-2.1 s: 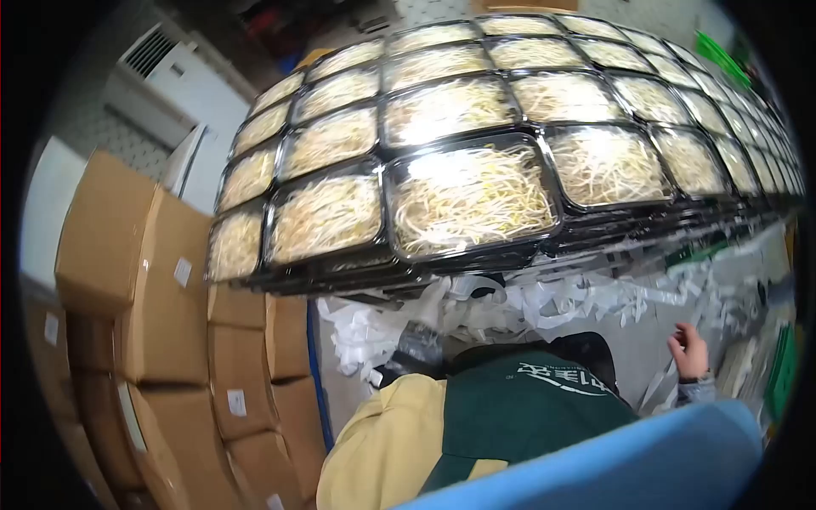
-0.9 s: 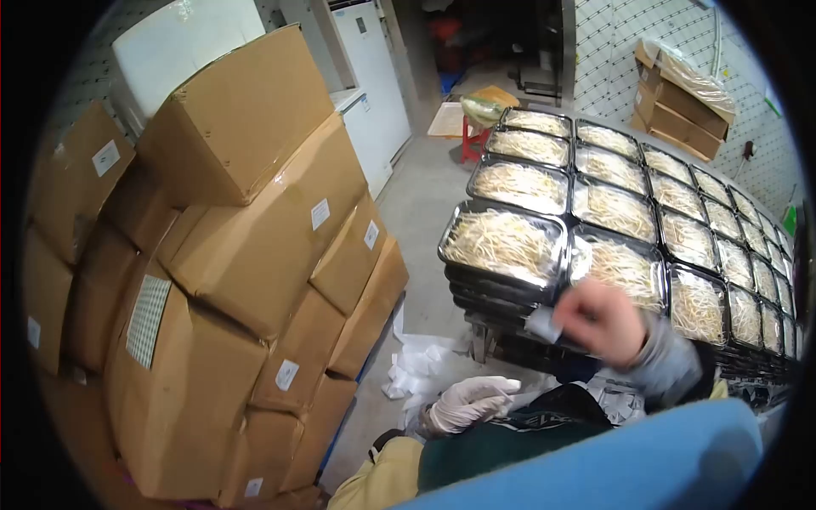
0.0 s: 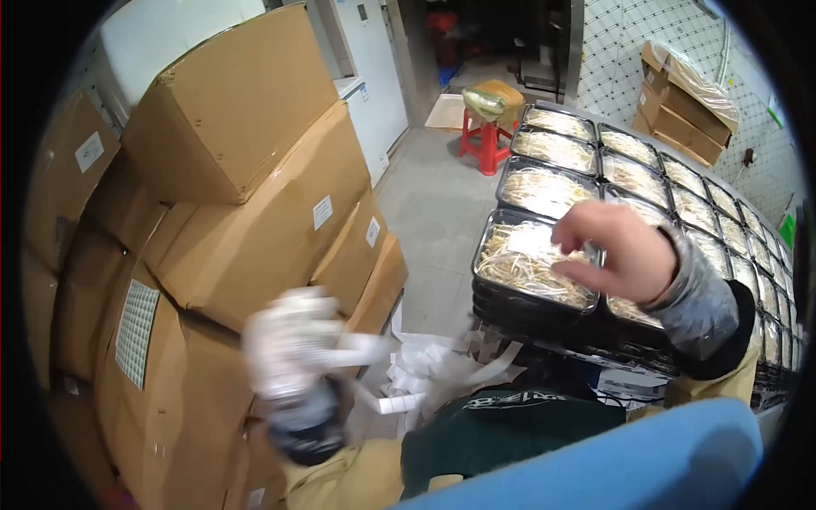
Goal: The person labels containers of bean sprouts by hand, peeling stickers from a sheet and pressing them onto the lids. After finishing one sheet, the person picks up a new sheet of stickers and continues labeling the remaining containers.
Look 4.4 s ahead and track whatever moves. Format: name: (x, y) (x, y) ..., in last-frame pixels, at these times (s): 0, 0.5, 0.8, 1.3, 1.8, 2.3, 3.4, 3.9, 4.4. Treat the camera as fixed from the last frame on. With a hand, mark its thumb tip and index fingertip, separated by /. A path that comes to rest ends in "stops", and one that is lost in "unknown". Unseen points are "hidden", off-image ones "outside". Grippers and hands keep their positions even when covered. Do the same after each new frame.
white sticker backing strip: (361, 349) (498, 342) (474, 330) (504, 310) (485, 306) (491, 300) (526, 288) (517, 299) (563, 306)
white label sticker: hidden (538, 198) (533, 184) stops
white label sticker: hidden hidden hidden (517, 210) (535, 164) (544, 139) stops
white label sticker: hidden hidden hidden hidden hidden (517, 95) (548, 115) stops
white label sticker: hidden hidden hidden hidden hidden hidden (551, 122) (624, 139) (624, 139)
left hand: (305, 336)/(301, 304) (499, 311)/(503, 305) (465, 324)/(469, 312) (503, 290)/(503, 272) (488, 295)/(494, 280) (489, 286)/(493, 272) (529, 282)/(525, 270) (521, 299)/(516, 273) (559, 289)/(564, 280)
right hand: (567, 268)/(568, 247) (548, 201)/(546, 195) (536, 177)/(543, 171) (521, 212)/(515, 206) (563, 137)/(571, 127) (524, 95)/(523, 89) (562, 133)/(557, 131) (644, 142)/(649, 141) (592, 216)/(587, 206)

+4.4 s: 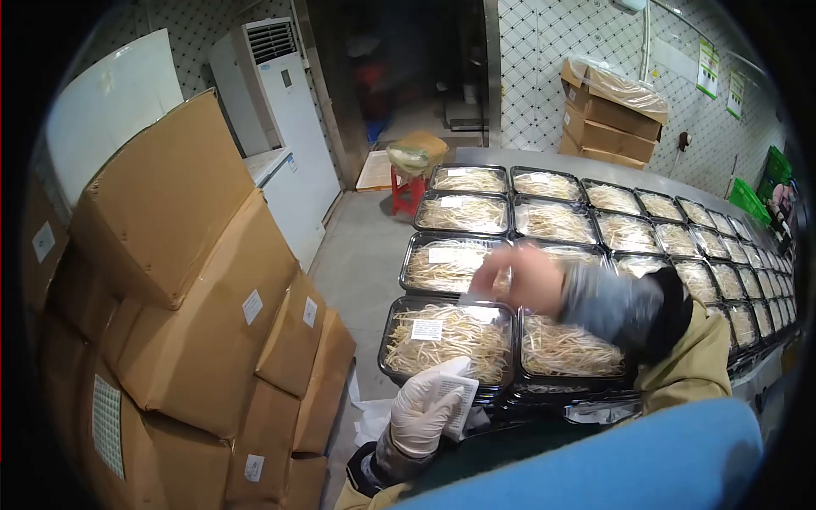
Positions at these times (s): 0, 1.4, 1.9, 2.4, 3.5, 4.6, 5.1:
white sticker backing strip: (460, 399) (478, 411) (477, 437) (482, 450) (668, 414) (651, 411) (647, 403)
white label sticker: (478, 306) (544, 212) stops
white label sticker: hidden hidden (488, 416) (552, 328) stops
white label sticker: hidden hidden hidden hidden (667, 340) (666, 323) (660, 329)
left hand: (453, 385)/(460, 372) (477, 415)/(483, 381) (479, 417)/(483, 425) (483, 447)/(495, 427) (669, 415)/(673, 400) (649, 403)/(654, 390) (647, 399)/(651, 386)
right hand: (486, 298)/(480, 288) (564, 254)/(569, 247) (504, 420)/(502, 405) (570, 324)/(581, 319) (674, 335)/(676, 328) (677, 319)/(678, 321) (656, 382)/(656, 340)

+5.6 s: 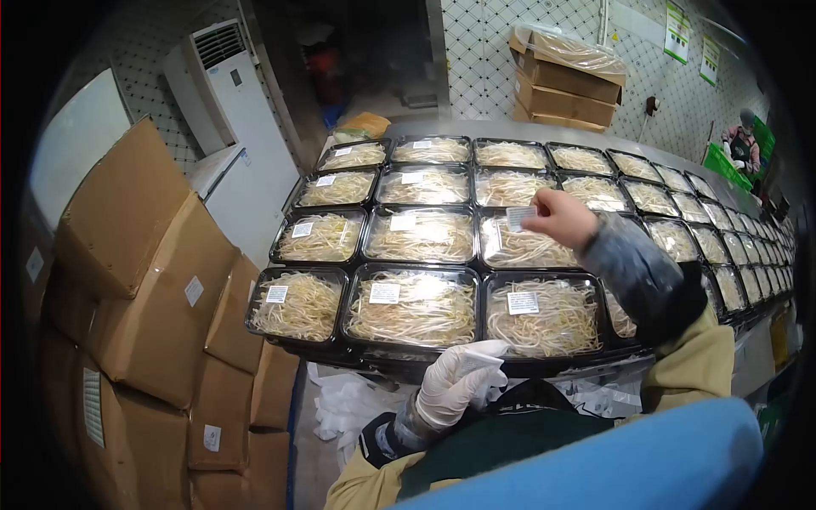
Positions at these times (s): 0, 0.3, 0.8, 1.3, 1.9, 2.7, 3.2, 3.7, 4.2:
white sticker backing strip: (483, 375) (476, 372) (460, 358) (430, 359) (420, 375) (515, 385) (639, 379) (636, 382) (615, 376)
white label sticker: hidden hidden (486, 207) (502, 180) stops
white label sticker: hidden hidden hidden hidden (502, 131) (501, 148) stops
white label sticker: hidden hidden hidden hidden hidden hidden hidden (633, 364) (601, 235)
left hand: (492, 372)/(496, 351) (467, 375)/(474, 353) (472, 356)/(471, 337) (436, 363)/(434, 333) (411, 363)/(421, 344) (505, 384)/(519, 365) (638, 375)/(639, 357) (632, 374)/(636, 367) (613, 381)/(620, 361)
right hand: (526, 223)/(537, 219) (519, 216)/(539, 216) (490, 210)/(493, 205) (523, 177)/(530, 172) (499, 125)/(505, 122) (560, 345)/(553, 315) (646, 282)/(648, 279) (662, 368)/(653, 350) (610, 231)/(615, 220)

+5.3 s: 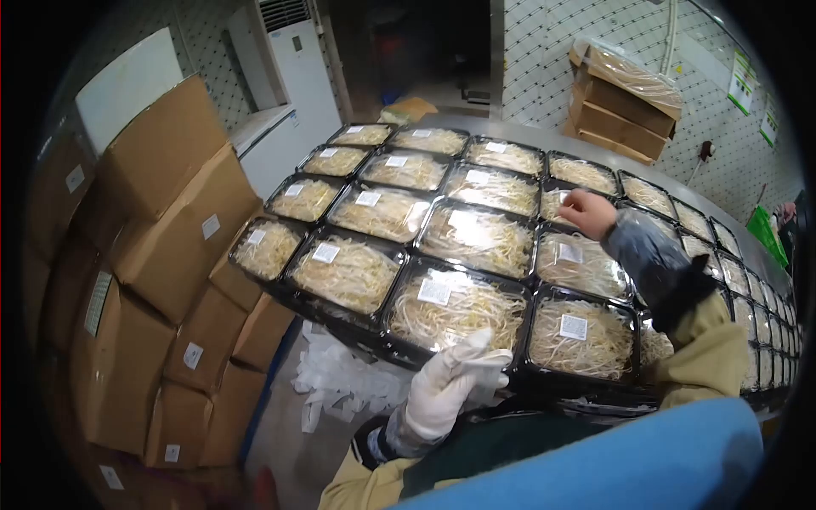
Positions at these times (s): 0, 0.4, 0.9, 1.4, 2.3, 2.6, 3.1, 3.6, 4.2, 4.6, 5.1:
white sticker backing strip: (486, 377) (487, 374) (402, 437) (541, 458) (639, 443) (639, 418) (642, 401) (636, 396) (649, 383) (618, 394) (673, 381)
white label sticker: hidden hidden hidden hidden hidden (673, 315) (653, 275) stops
white label sticker: hidden hidden hidden hidden hidden hidden hidden hidden (662, 318) (629, 183) (640, 185)
left hand: (478, 376)/(483, 342) (491, 380)/(495, 368) (290, 502)/(273, 486) (531, 451)/(537, 437) (641, 433)/(646, 420) (649, 414)/(648, 390) (639, 394)/(643, 384) (635, 394)/(640, 379) (653, 381)/(649, 364) (620, 395)/(620, 386) (674, 372)/(676, 366)
right hand: (561, 213)/(566, 207) (537, 245)/(532, 237) (573, 161)/(583, 156) (593, 432)/(587, 388) (676, 393)/(675, 370) (680, 317)/(679, 309) (665, 320)/(656, 307) (643, 217)/(646, 210) (677, 312)/(673, 305) (630, 181)/(628, 177) (698, 374)/(688, 350)

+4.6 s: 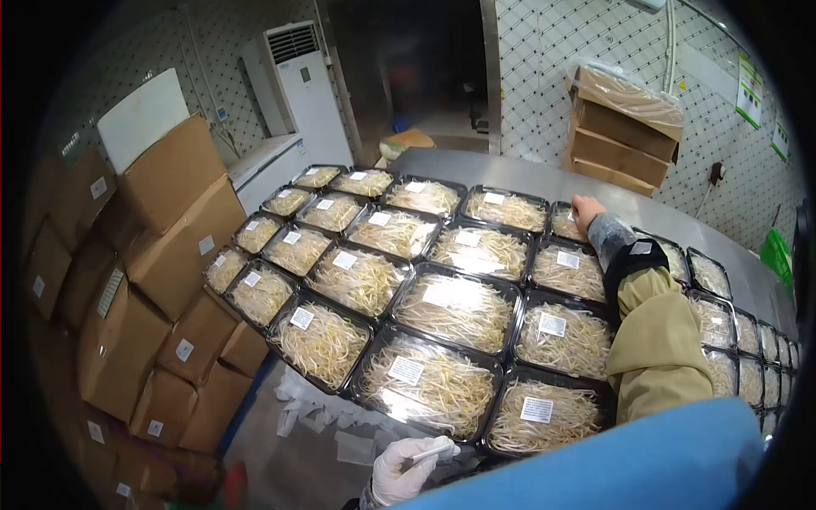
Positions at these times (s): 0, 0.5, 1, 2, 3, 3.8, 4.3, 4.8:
white sticker backing strip: (435, 451) (493, 464) (485, 487) outside outside outside outside outside
white label sticker: hidden (500, 452) (645, 241) hidden (651, 245) stops
left hand: (436, 453)/(441, 444) (497, 454)/(505, 448) (471, 481)/(476, 463) outside outside/(584, 496) outside outside outside
right hand: (573, 213)/(573, 207) (525, 470)/(510, 436) (644, 238)/(647, 235) outside (652, 293)/(655, 279) outside (662, 350)/(669, 344) outside

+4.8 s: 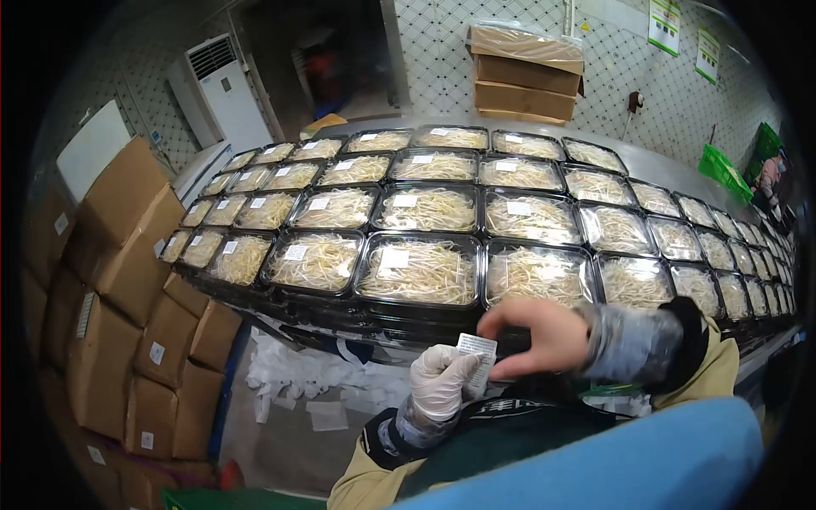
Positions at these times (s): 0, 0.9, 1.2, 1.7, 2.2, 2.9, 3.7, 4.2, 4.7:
white sticker backing strip: (473, 375) (460, 384) (483, 398) (477, 378) (512, 374) (633, 341) (603, 328) (592, 315) (603, 307)
white label sticker: (477, 348) (487, 329) (522, 265) stops
white label sticker: hidden hidden hidden hidden (519, 364) (628, 280) stops
left hand: (470, 359)/(473, 354) (461, 372)/(460, 369) (477, 394)/(484, 386) (484, 378)/(495, 372) (511, 372)/(517, 359) (635, 335)/(641, 318) (604, 326)/(600, 308) (599, 311)/(594, 296) (605, 310)/(610, 296)
right hand: (497, 371)/(488, 331) (507, 343)/(507, 314) (540, 267)/(541, 244) (563, 252)/(536, 237) (526, 380)/(527, 345) (650, 261)/(658, 248) (620, 211)/(627, 203) (599, 174)/(601, 170) (589, 195)/(585, 193)

